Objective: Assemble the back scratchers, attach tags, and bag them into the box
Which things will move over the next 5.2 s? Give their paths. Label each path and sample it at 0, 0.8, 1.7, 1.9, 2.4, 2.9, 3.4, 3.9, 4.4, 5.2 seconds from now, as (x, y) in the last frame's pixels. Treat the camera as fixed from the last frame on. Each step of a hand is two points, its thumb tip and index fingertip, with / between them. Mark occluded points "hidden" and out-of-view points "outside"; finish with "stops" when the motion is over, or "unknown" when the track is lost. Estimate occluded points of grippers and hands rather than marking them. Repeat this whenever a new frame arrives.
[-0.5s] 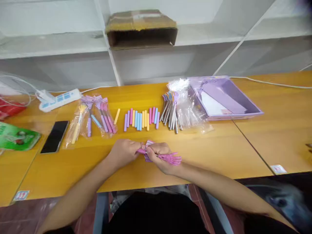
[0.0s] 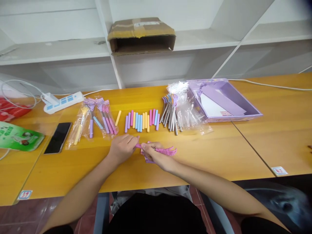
pink-claw metal back scratcher: (158, 150) (162, 146) hidden (185, 97) (167, 108) (168, 109) (169, 113) stops
pink handle sleeve: (137, 146) (140, 144) (120, 130) (118, 128) (118, 129) (118, 129) (117, 120) (121, 122) stops
purple-claw metal back scratcher: (92, 120) (92, 120) (92, 120) (92, 120) (92, 120) (92, 120) (92, 120) (92, 120) (89, 115) (129, 144)
clear plastic bag: (91, 124) (91, 124) (91, 124) (91, 124) (91, 124) (91, 124) (91, 124) (91, 118) (91, 114) (134, 143)
pink and purple paper tag: hidden hidden hidden hidden hidden hidden hidden (91, 102) (91, 102) (150, 134)
left hand: (139, 137)/(133, 147) (134, 137)/(133, 142) (122, 129)/(115, 136) (119, 128)/(112, 134) (120, 129)/(112, 135) (121, 129)/(113, 135) (118, 128)/(116, 116) (107, 122)/(97, 113) (106, 124)/(93, 115) (140, 151)/(138, 133)
right hand: (141, 143)/(151, 155) (147, 140)/(158, 153) (188, 115)/(200, 126) (177, 107)/(185, 105) (172, 109)/(175, 114) (173, 108)/(175, 112) (175, 111)/(178, 118) (179, 112)/(183, 120) (176, 114)/(181, 121) (151, 129)/(150, 130)

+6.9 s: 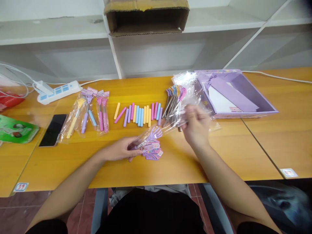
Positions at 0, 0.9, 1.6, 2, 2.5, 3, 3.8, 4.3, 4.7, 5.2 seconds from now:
purple-claw metal back scratcher: (140, 144) (137, 132) (155, 164) (177, 170) (208, 103) (179, 106) (176, 124) (174, 137) stops
purple handle sleeve: (131, 158) (124, 151) (122, 145) (121, 142) (116, 136) (119, 137) (112, 116) (111, 117) (122, 107) (122, 107)
clear plastic bag: (163, 129) (203, 87) (205, 92) (205, 92) (205, 92) (205, 92) (205, 92) (205, 92) hidden hidden
left hand: (144, 151)/(143, 150) (138, 139)/(140, 138) (141, 150)/(137, 155) (128, 133)/(124, 140) (125, 129)/(117, 137) (127, 132)/(119, 138) (117, 121)/(120, 121) (114, 117)/(113, 107) (98, 113)/(89, 107) (89, 109)/(78, 100)
right hand: (189, 104)/(184, 112) (200, 91)/(206, 84) (134, 155)/(144, 162) (166, 156)/(177, 172) (189, 109)/(202, 111) (180, 105)/(182, 109) (177, 108)/(183, 114) (183, 112)/(187, 120) (191, 112)/(193, 121) (188, 113)/(191, 122)

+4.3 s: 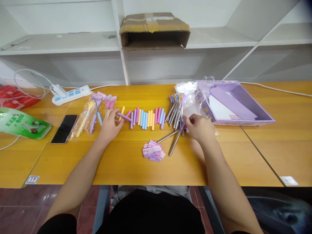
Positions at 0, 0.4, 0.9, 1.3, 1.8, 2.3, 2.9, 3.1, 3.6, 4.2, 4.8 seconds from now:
purple handle sleeve: (124, 117) (134, 109) (134, 109) (134, 109) (144, 97) (162, 119) stops
yellow-claw metal back scratcher: (86, 117) (86, 117) (86, 117) (90, 111) (96, 110) (118, 139) (128, 151) (128, 150) (127, 144) (154, 137) (150, 134)
yellow handle sleeve: (81, 128) (81, 128) (81, 128) (89, 135) (99, 144) (109, 152) (116, 161) (116, 160) (116, 155) (144, 144) (139, 140)
clear plastic bag: (83, 121) (83, 121) (83, 121) (90, 113) (95, 110) (117, 137) (138, 143) (139, 142) (139, 135) (167, 125) (253, 69)
pink and purple paper tag: hidden hidden hidden (98, 97) (100, 91) (134, 110) (155, 129) (154, 129) (164, 136) hidden hidden
left hand: (121, 119)/(121, 110) (106, 115)/(99, 109) (99, 111)/(90, 103) (89, 114)/(86, 110) (98, 115)/(97, 110) (130, 127)/(129, 115) (144, 145)/(147, 129) (143, 144)/(146, 129) (139, 138)/(142, 126) (148, 153)/(150, 150) (144, 141)/(147, 148)
right hand: (185, 117)/(189, 125) (193, 117)/(195, 126) (190, 118)/(193, 127) (162, 106)/(162, 106) (147, 103)/(149, 101) (162, 111)/(163, 109) (156, 130)/(160, 121) (163, 127)/(160, 127) (164, 130)/(166, 133) (182, 112)/(179, 116) (253, 72)/(250, 78)

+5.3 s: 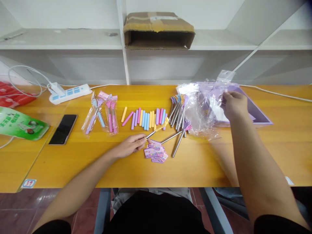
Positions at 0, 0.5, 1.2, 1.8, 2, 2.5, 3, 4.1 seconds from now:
yellow-claw metal back scratcher: (154, 133) (152, 132) (169, 162) (200, 113) (185, 111) stops
yellow handle sleeve: (142, 140) (141, 139) (149, 152) (113, 112) (116, 114) (123, 116) stops
clear plastic bag: (218, 98) (201, 106) (201, 106) (201, 106) (201, 106) (201, 106) (201, 106) hidden
purple back scratcher with handle: (94, 116) (94, 116) (94, 116) (94, 116) (94, 116) (94, 116) (92, 121) (148, 142)
clear plastic bag: (92, 118) (92, 118) (92, 118) (92, 118) (92, 118) (92, 118) (89, 122) (150, 139)
pink and purple paper tag: (103, 96) (103, 96) (103, 96) (103, 96) (103, 96) (103, 96) (104, 96) (164, 130)
left hand: (148, 139)/(146, 146) (149, 144)/(140, 146) (144, 146)/(141, 150) (114, 119)/(114, 109) (115, 119)/(116, 108) (110, 115)/(109, 110) (111, 114)/(102, 108) (152, 147)/(149, 131)
right hand: (223, 92)/(224, 95) (183, 119)/(186, 116) (157, 151)/(165, 164) (188, 115)/(202, 118) (178, 112)/(190, 112) (177, 111)/(185, 115) (195, 110)/(199, 119) (158, 130)/(156, 125)

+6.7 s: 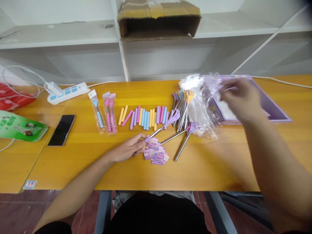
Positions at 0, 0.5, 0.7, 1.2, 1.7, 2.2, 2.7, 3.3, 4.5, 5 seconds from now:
purple back scratcher with handle: (160, 130) (179, 121) (181, 115) (183, 111) stops
clear plastic bag: (213, 98) (229, 103) (229, 103) (229, 103) (229, 103) (229, 103) (229, 103) hidden hidden hidden
pink back scratcher with handle: (113, 116) (113, 116) (113, 116) (113, 116) (113, 116) (113, 116) (113, 115) (143, 160) (140, 159) (136, 159)
clear plastic bag: hidden hidden hidden hidden hidden (112, 118) (112, 118) (145, 151) (149, 151) (145, 149)
pink and purple paper tag: (113, 96) (113, 96) (113, 96) (113, 96) (113, 96) (113, 96) (112, 96) (170, 124) (172, 137) (180, 134)
bagged pink back scratcher: (108, 115) (108, 115) (108, 115) (108, 115) (108, 115) (108, 115) (109, 114) (138, 164) (135, 164) (131, 160)
left hand: (146, 142)/(146, 146) (162, 131)/(162, 131) (166, 119)/(166, 122) (177, 120)/(174, 123) (171, 110)/(168, 111) (109, 108)/(99, 105) (113, 107)/(103, 98) (150, 147)/(151, 125) (149, 158)/(157, 136) (143, 152)/(148, 129)
right hand: (214, 95)/(217, 91) (183, 124)/(176, 126) (199, 121)/(189, 124) (202, 120)/(191, 124) (198, 121)/(189, 124) (197, 122)/(188, 126) (191, 124)/(183, 127) (167, 140)/(158, 127) (176, 132)/(174, 135) (181, 129)/(180, 132)

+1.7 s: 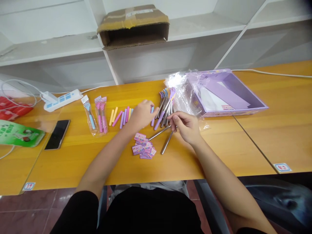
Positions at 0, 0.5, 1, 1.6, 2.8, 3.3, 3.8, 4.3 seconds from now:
pink back scratcher with handle: (103, 117) (103, 117) (103, 118) (125, 154) (124, 154) (118, 153) (114, 156) (115, 149)
clear plastic bag: hidden (104, 121) (104, 121) (130, 147) (132, 147) (128, 145) (126, 142) (128, 129)
pink and purple paper tag: (104, 99) (104, 99) (102, 100) (148, 120) (150, 132) (160, 129) hidden hidden
bagged pink back scratcher: (99, 116) (99, 116) (100, 117) (119, 156) (118, 157) (113, 154) (108, 155) (108, 152)
left hand: (154, 108)/(152, 109) (101, 111)/(91, 109) (104, 110)/(95, 103) (134, 143)/(136, 123) (135, 153)/(142, 133) (129, 148)/(133, 127) (128, 149)/(132, 124) (128, 142)/(131, 128)
right hand: (172, 115)/(168, 120) (172, 117)/(167, 121) (168, 119)/(164, 123) (150, 136)/(140, 124) (155, 127)/(156, 130) (161, 125)/(162, 128) (143, 141)/(142, 136) (134, 131)/(138, 133)

